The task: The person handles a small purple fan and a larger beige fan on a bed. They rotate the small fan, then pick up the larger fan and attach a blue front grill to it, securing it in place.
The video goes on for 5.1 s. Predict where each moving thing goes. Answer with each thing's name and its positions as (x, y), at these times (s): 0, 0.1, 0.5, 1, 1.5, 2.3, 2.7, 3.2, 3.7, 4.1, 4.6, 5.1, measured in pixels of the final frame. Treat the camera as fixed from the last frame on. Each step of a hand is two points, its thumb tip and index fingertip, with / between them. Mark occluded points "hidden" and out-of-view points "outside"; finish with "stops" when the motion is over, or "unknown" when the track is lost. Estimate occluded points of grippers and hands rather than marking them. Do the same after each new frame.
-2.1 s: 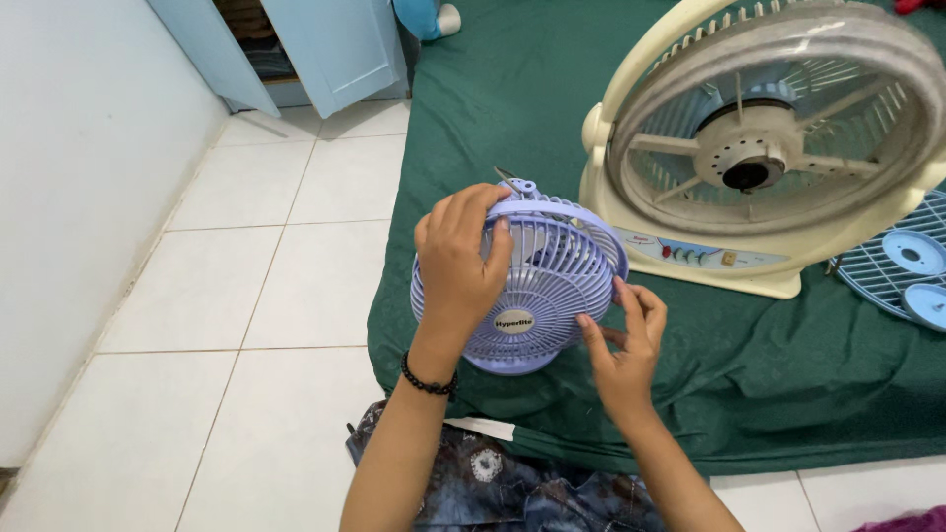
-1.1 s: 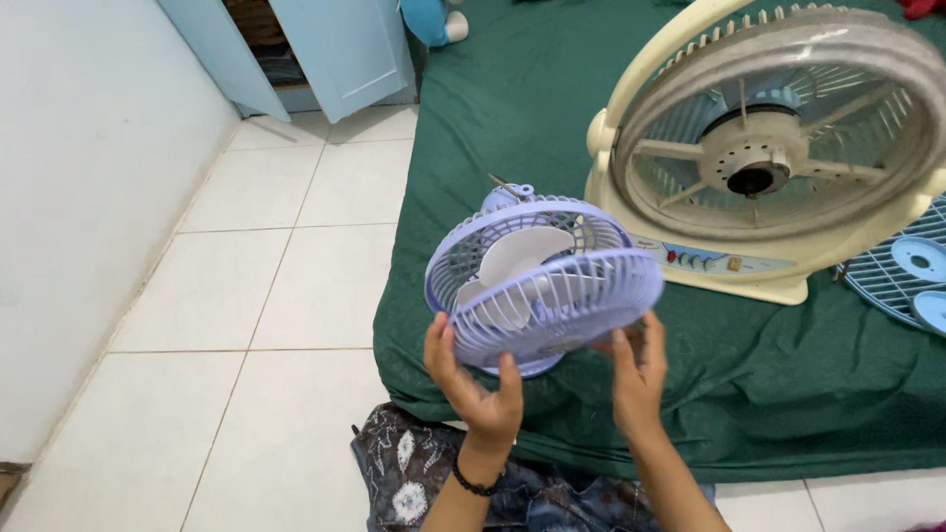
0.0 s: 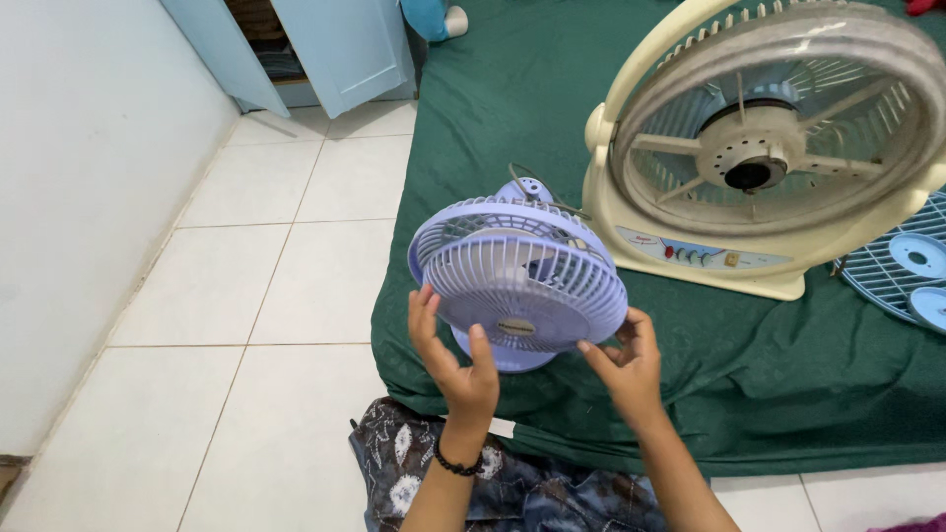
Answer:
purple front fan grill: (525, 296) (532, 309) (532, 324) (518, 303) (525, 301) (528, 286) (526, 287) (525, 293) (517, 303) (528, 300) (527, 291) (525, 289)
left hand: (475, 326)/(434, 298) (455, 329)/(419, 301) (442, 344)/(424, 315) (467, 340)/(415, 308) (484, 331)/(424, 301) (490, 316)/(419, 295) (484, 315)/(417, 293) (474, 321)/(415, 296) (464, 333)/(410, 307) (475, 330)/(418, 301) (472, 322)/(413, 295) (473, 318)/(413, 289)
right hand: (586, 345)/(610, 313) (595, 354)/(614, 320) (623, 361)/(621, 332) (619, 324)/(633, 276) (575, 275)/(593, 218) (546, 283)/(573, 232) (588, 283)/(629, 238) (578, 304)/(624, 256) (569, 333)/(623, 282) (584, 329)/(636, 280) (580, 319)/(630, 269) (579, 320)/(631, 268)

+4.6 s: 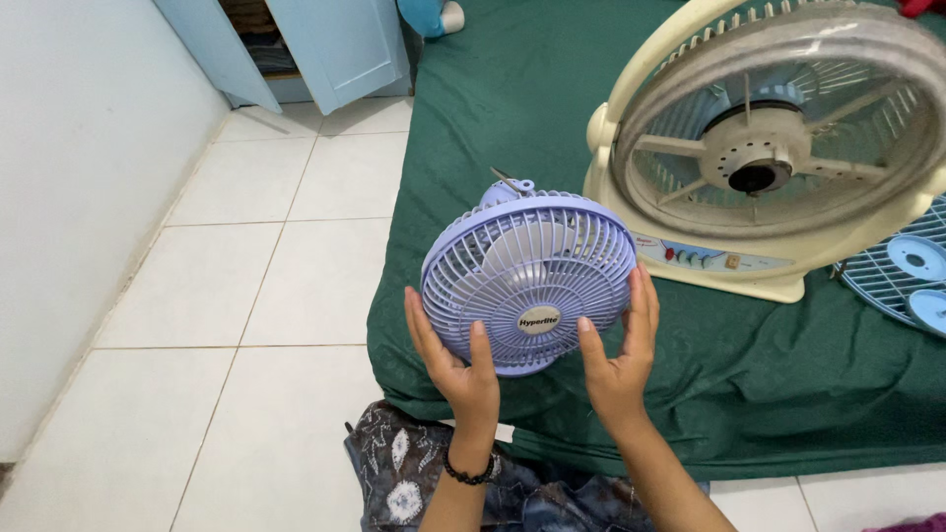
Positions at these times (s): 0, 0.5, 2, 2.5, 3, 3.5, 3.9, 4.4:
purple front fan grill: (531, 291) (529, 289) (528, 271) (530, 266) (528, 267) stops
left hand: (475, 323)/(415, 295) (476, 319)/(416, 289) (485, 295)/(425, 274) (484, 297)/(421, 276) (474, 299)/(429, 246) (484, 294)/(435, 244) (480, 290)/(431, 244) (551, 292)/(501, 206)
right hand: (585, 320)/(636, 269) (584, 321)/(637, 268) (549, 258)/(613, 199) (530, 220)/(556, 167) (533, 223)/(560, 172) (536, 221)/(563, 172) (535, 221)/(562, 173) (529, 226)/(556, 177)

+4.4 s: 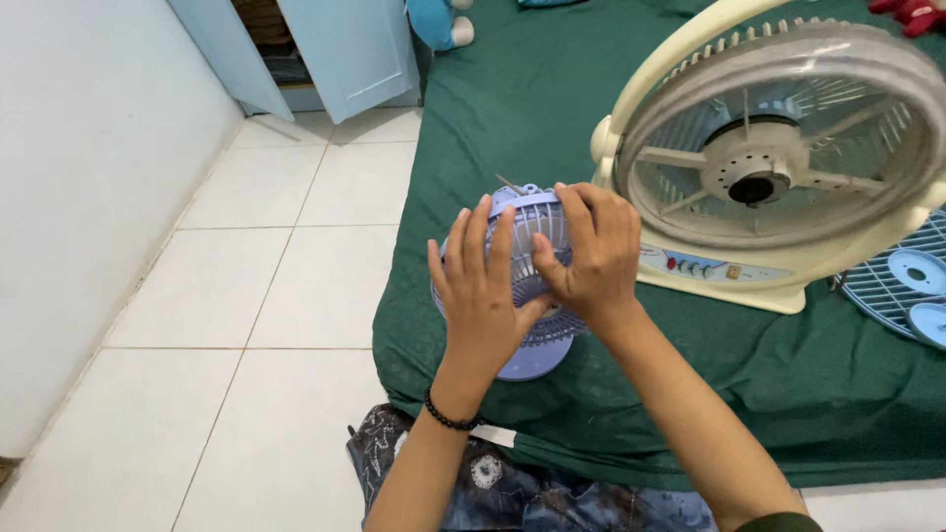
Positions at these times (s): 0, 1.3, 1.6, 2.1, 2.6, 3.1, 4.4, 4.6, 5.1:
small purple desk fan: (526, 278) (535, 281) (533, 282) (535, 282) (522, 281) (533, 279) (569, 260) stops
purple front fan grill: (528, 276) (535, 281) (533, 282) (535, 282) (524, 277) (535, 273) (589, 249) stops
left hand: (556, 299)/(507, 214) (546, 297)/(476, 221) (542, 297)/(469, 222) (544, 299)/(469, 225) (479, 307)/(399, 263) (487, 314)/(445, 276) (539, 305)/(513, 257) (544, 305)/(519, 262) (543, 301)/(510, 258)
right hand: (535, 234)/(562, 186) (593, 275)/(595, 222) (592, 272)/(591, 227) (595, 296)/(599, 227) (583, 299)/(599, 239) (592, 304)/(615, 253) (530, 253)/(560, 167) (536, 253)/(566, 167) (538, 253)/(568, 169)

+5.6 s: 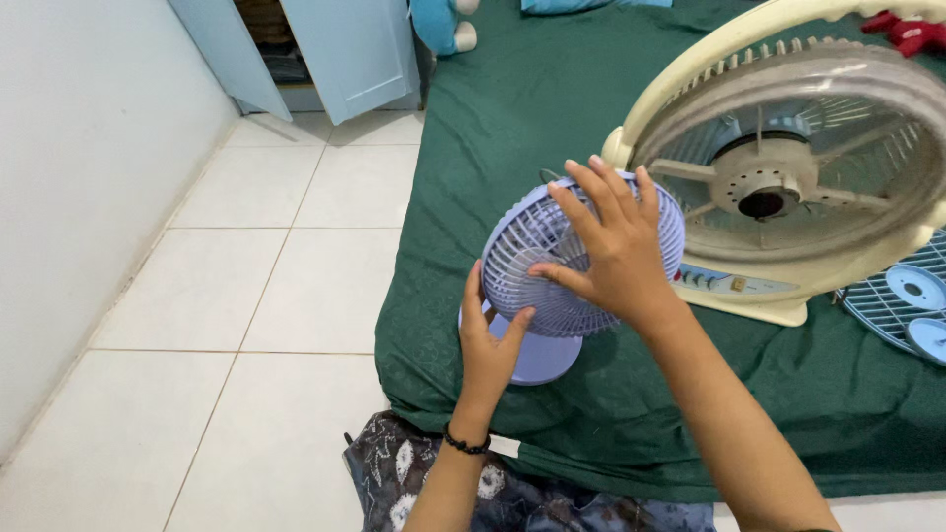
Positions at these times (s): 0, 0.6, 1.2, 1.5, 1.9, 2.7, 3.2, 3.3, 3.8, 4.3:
small purple desk fan: (571, 270) (564, 285) (501, 277) (494, 281) (493, 278) (488, 288) (502, 257) (504, 248) (518, 223) (522, 213)
purple front fan grill: (585, 260) (569, 281) (499, 287) (493, 292) (491, 288) (483, 299) (500, 251) (502, 240) (517, 204) (523, 192)
left hand: (532, 310)/(480, 262) (551, 301)/(506, 247) (618, 300)/(624, 224) (614, 308)/(613, 245) (608, 309)/(603, 251) (604, 328)/(591, 261) (487, 296)/(419, 259) (485, 289)/(426, 253) (497, 259)/(445, 228) (517, 292)/(447, 233)
right hand: (531, 272)/(555, 189) (595, 296)/(660, 236) (592, 319)/(583, 268) (581, 327)/(573, 281) (575, 326)/(571, 281) (539, 362)/(546, 321) (544, 324)/(558, 279) (544, 312)/(559, 268) (558, 266)/(564, 240) (565, 252)/(564, 232)

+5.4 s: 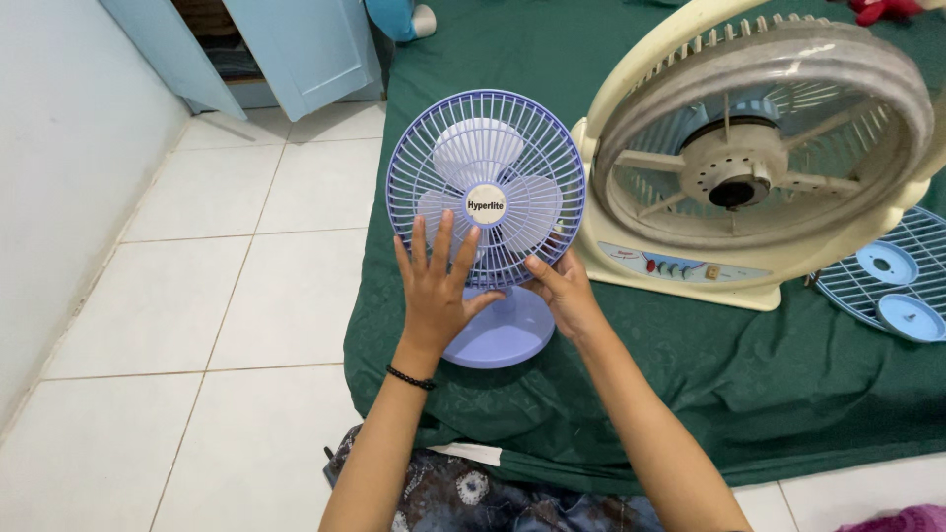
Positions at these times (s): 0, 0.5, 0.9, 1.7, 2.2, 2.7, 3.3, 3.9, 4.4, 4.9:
small purple desk fan: (486, 216) (489, 243) (503, 297) (486, 318) (485, 352) (492, 344) (484, 268) (445, 132) (460, 128) (460, 123)
purple front fan grill: (485, 194) (489, 224) (510, 287) (498, 317) (490, 339) (499, 336) (492, 266) (452, 144) (473, 126) (471, 119)
left hand: (505, 300)/(476, 233) (482, 299)/(391, 263) (480, 306)/(414, 258) (499, 276)/(436, 230) (513, 235)/(502, 224) (471, 312)/(409, 248) (469, 321)/(403, 258) (444, 208)/(393, 164) (459, 192)/(416, 153) (459, 194)/(414, 156)
right hand: (532, 259)/(533, 233) (536, 290)/(541, 258) (582, 289)/(639, 218) (579, 261)/(596, 231) (584, 297)/(604, 250) (578, 324)/(606, 268) (568, 293)/(580, 240) (518, 185)/(537, 138) (488, 147)/(521, 103) (466, 150)/(493, 98)

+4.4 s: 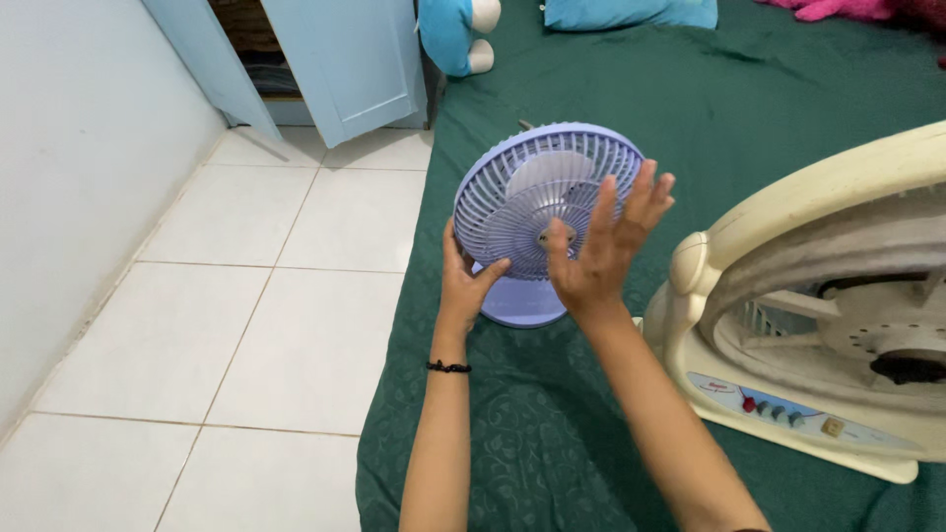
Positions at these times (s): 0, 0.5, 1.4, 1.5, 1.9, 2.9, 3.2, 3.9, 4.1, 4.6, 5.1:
small purple desk fan: (544, 222) (547, 218) (570, 232) stops
large beige box fan: (865, 325) (865, 325) (865, 325) (865, 325) (914, 315) (836, 328) (753, 385) (728, 461) (752, 494) (760, 496) outside
left hand: (510, 262)/(464, 211) (507, 261)/(460, 212) (512, 264)/(459, 237) (534, 269)/(485, 238) (650, 300)/(604, 235) (624, 320)/(608, 294) (531, 371)/(517, 345) (480, 426)/(414, 327) (549, 402)/(477, 279) (560, 355)/(494, 304) (569, 368)/(482, 336)
right hand: (556, 224)/(610, 185) (524, 217)/(564, 163) (621, 380)/(657, 336) (680, 397)/(726, 362) (903, 449)/outside (938, 415)/outside (876, 460)/(889, 455) (852, 482)/(917, 453) (931, 465)/outside (903, 406)/outside (914, 380)/outside

